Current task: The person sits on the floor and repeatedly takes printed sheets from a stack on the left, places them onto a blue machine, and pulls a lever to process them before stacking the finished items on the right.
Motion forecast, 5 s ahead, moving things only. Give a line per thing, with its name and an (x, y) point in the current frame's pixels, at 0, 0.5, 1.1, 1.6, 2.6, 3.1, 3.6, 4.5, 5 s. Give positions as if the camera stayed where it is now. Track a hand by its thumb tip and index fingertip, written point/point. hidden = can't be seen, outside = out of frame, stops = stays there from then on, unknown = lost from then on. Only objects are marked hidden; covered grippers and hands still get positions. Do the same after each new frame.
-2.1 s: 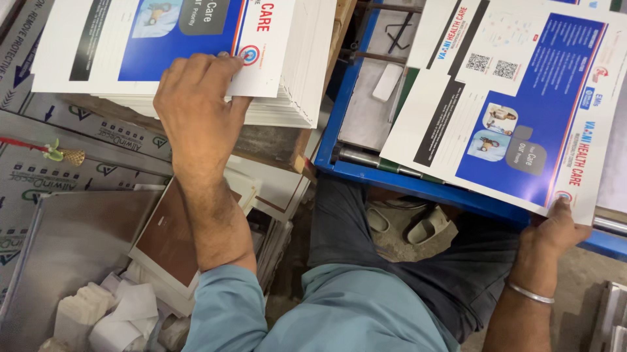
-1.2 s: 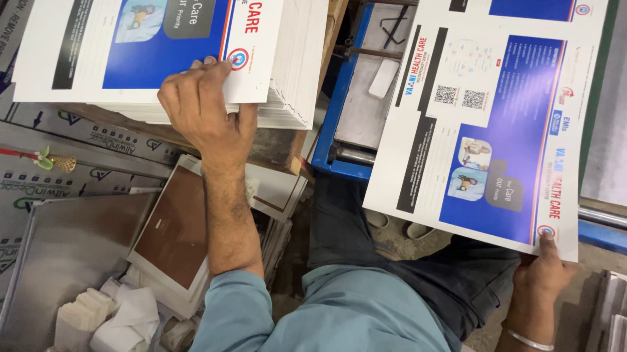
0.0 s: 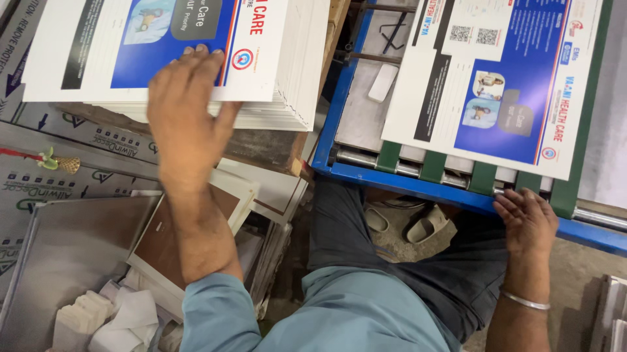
printed health care sheet: (157, 41) (270, 67) (476, 83) (500, 117) (490, 122) (495, 74) stops
printed health care sheet: hidden (79, 42) (79, 42) (155, 46) (154, 44) (150, 42) (159, 46) (504, 99) (499, 113)
left hand: (239, 91)/(215, 54) (364, 141)/(370, 102) (279, 95)/(241, 45) (239, 73)/(228, 58) (248, 63)/(228, 53) (242, 67)/(227, 50) (256, 70)/(257, 46) (266, 84)/(241, 46) (243, 54)/(236, 42)
right hand: (532, 187)/(522, 183) (428, 162)/(412, 136) (547, 158)/(563, 142) (565, 203)/(578, 188) (546, 206)/(560, 191) (547, 187)/(540, 185) (480, 162)/(468, 148) (574, 172)/(586, 160) (565, 189)/(581, 177)

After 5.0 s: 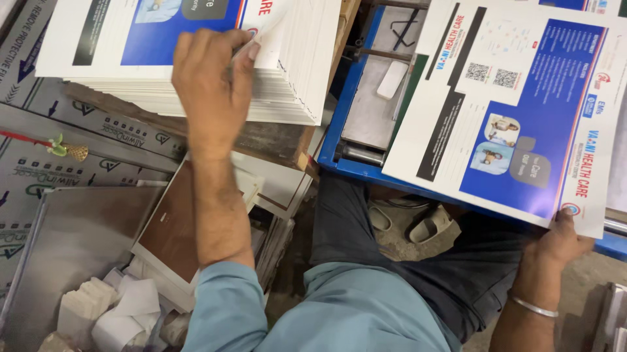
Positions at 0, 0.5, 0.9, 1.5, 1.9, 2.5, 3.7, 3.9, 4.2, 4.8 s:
printed health care sheet: (509, 115) (499, 148) (501, 126) (527, 23) (527, 23) (527, 23) (527, 23) (527, 23) (527, 23) hidden
printed health care sheet: (157, 32) (163, 37) (160, 37) (157, 36) (107, 31) (368, 79) (497, 141) (494, 148) (495, 136) (505, 96)
printed health care sheet: hidden hidden hidden hidden (230, 28) (230, 28) (167, 39) (169, 37) (166, 36) (162, 31)
left hand: (251, 47)/(243, 35) (263, 67)/(244, 43) (265, 71)/(245, 44) (262, 63)/(239, 35) (208, 20)/(204, 8) (399, 221)/(397, 160) (262, 67)/(239, 46) (262, 69)/(240, 48) (261, 69)/(240, 47) (261, 67)/(239, 42)
right hand: (572, 194)/(588, 182) (551, 250)/(563, 236) (557, 218)/(568, 205) (556, 196)/(548, 190) (524, 180)/(514, 173) (488, 145)/(493, 124) (547, 238)/(562, 223) (546, 249)/(558, 238) (547, 237)/(558, 226) (558, 183)/(561, 173)

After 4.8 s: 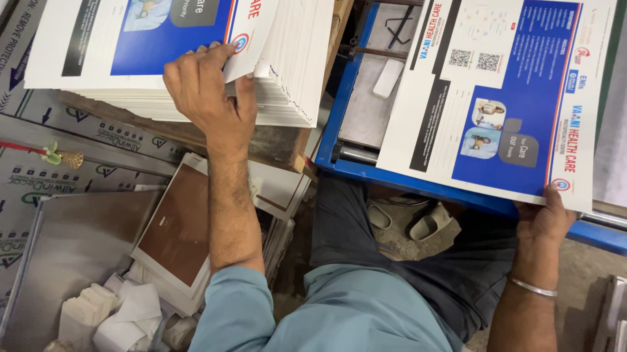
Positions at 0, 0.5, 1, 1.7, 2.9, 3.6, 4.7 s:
printed health care sheet: (498, 93) (506, 62) (506, 62) (506, 62) (506, 62) hidden hidden
printed health care sheet: (152, 37) (153, 33) (253, 55) (501, 87) (499, 124) (519, 14) (519, 14)
printed health care sheet: hidden hidden (76, 30) (76, 30) (158, 34) (158, 31) (275, 49)
left hand: (252, 71)/(230, 46) (239, 71)/(220, 46) (320, 120)/(326, 82) (264, 79)/(248, 45) (267, 76)/(246, 50) (262, 77)/(239, 50) (374, 140)/(379, 96)
right hand: (554, 178)/(557, 168) (536, 191)/(525, 185) (461, 173)/(446, 149) (556, 169)/(572, 158) (545, 225)/(558, 212) (549, 208)/(544, 204) (439, 159)/(415, 127)

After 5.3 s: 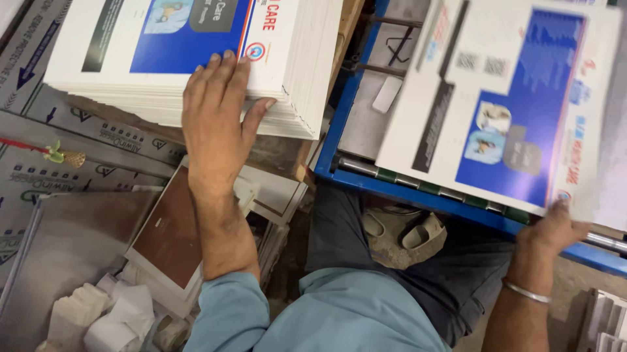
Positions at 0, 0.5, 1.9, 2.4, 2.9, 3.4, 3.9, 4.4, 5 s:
printed health care sheet: (500, 103) (484, 163) (558, 49) stops
printed health care sheet: (171, 39) (189, 25) outside outside (162, 12) (335, 56) (525, 108) (500, 141) (506, 108)
printed health care sheet: hidden hidden hidden hidden hidden (116, 34) (116, 34) (167, 18) (168, 10)
left hand: (272, 99)/(243, 57) (259, 89)/(250, 77) (219, 85)/(201, 64) (222, 90)/(201, 70) (244, 94)/(230, 65) (413, 163)/(420, 125) (282, 98)/(247, 56) (258, 87)/(243, 67) (266, 91)/(240, 69)
right hand: (563, 190)/(577, 176) (538, 283)/(552, 272) (529, 226)/(515, 227) (528, 223)/(514, 226) (520, 217)/(512, 215) (443, 145)/(425, 130) (563, 180)/(579, 172) (530, 220)/(553, 205) (537, 188)/(550, 180)

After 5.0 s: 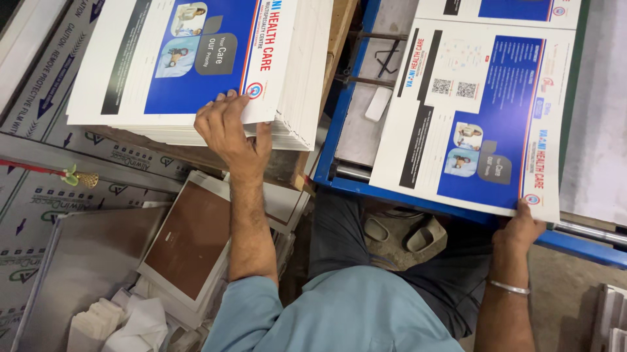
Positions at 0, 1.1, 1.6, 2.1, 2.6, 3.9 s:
printed health care sheet: (477, 117) (486, 63) (486, 63) (486, 63) (486, 63) hidden
printed health care sheet: (181, 51) (173, 60) (309, 87) (481, 104) (468, 131) (479, 28)
printed health care sheet: hidden hidden (134, 70) (180, 65) (178, 66) (179, 60)
left hand: (268, 114)/(244, 96) (223, 96)/(224, 76) (403, 209)/(400, 165) (271, 129)/(255, 93) (260, 113)/(249, 92) (251, 120)/(246, 100)
right hand: (526, 185)/(537, 177) (486, 181)/(475, 176) (440, 143)/(434, 127) (551, 170)/(566, 162) (538, 207)/(548, 197) (528, 194)/(531, 192)

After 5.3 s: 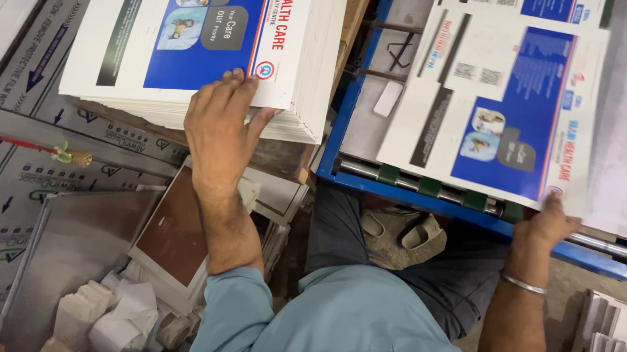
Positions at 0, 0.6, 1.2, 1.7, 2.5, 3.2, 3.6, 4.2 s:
printed health care sheet: (498, 108) (490, 146) (489, 142) (512, 112) (544, 74) stops
printed health care sheet: (186, 44) (189, 42) (187, 39) (189, 34) (186, 34) (408, 89) (515, 116) (494, 156)
left hand: (277, 110)/(252, 76) (272, 91)/(253, 72) (268, 94)/(251, 75) (269, 92)/(249, 73) (233, 84)/(230, 61) (381, 217)/(373, 164) (272, 117)/(253, 83) (274, 98)/(255, 77)
right hand: (559, 184)/(575, 186) (537, 233)/(548, 221) (535, 236)/(542, 228) (543, 196)/(540, 188) (502, 200)/(494, 193) (498, 157)/(507, 137) (562, 202)/(570, 192) (532, 248)/(546, 238)

